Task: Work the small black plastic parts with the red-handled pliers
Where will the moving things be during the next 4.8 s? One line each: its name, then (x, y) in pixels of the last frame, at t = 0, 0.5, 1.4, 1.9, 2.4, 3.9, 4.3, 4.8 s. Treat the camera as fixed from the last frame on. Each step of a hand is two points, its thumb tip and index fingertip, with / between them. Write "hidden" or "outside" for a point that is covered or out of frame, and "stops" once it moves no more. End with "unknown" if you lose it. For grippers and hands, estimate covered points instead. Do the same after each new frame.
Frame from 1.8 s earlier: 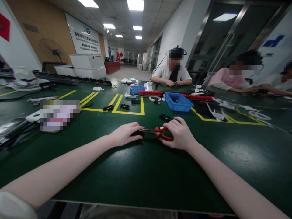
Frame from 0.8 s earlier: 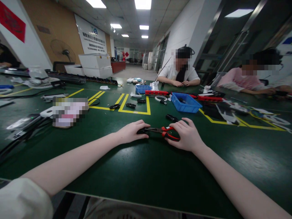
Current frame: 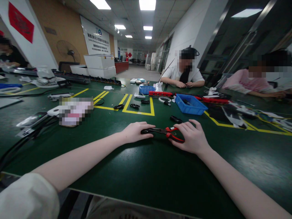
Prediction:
left hand: (152, 136)/(156, 127) (152, 137)/(156, 127) (153, 135)/(156, 127) (152, 137)/(156, 125) (151, 137)/(153, 128) (150, 131)/(148, 134) (151, 137)/(149, 135) (150, 139)/(149, 132)
right hand: (171, 138)/(173, 127) (171, 138)/(172, 128) (171, 137)/(173, 127) (172, 137)/(174, 125) (171, 139)/(173, 128) (170, 139)/(171, 128) (170, 140)/(172, 130) (170, 142)/(172, 137)

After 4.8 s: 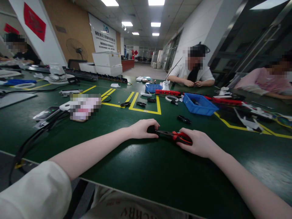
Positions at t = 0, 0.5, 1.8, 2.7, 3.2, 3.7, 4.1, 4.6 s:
left hand: (157, 137)/(157, 131) (158, 131)/(157, 132) (157, 133)/(161, 127) (158, 138)/(159, 134) (158, 137)/(157, 133) (158, 131)/(156, 133) (158, 132)/(156, 133) (158, 139)/(157, 132)
right hand: (178, 142)/(179, 137) (180, 141)/(176, 127) (178, 138)/(177, 127) (177, 141)/(177, 132) (176, 142)/(177, 135) stops

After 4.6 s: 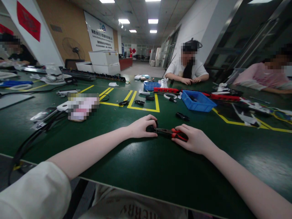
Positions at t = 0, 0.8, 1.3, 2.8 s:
right hand: (174, 139)/(174, 132) (174, 138)/(175, 129) (176, 135)/(175, 124) (173, 138)/(173, 130)

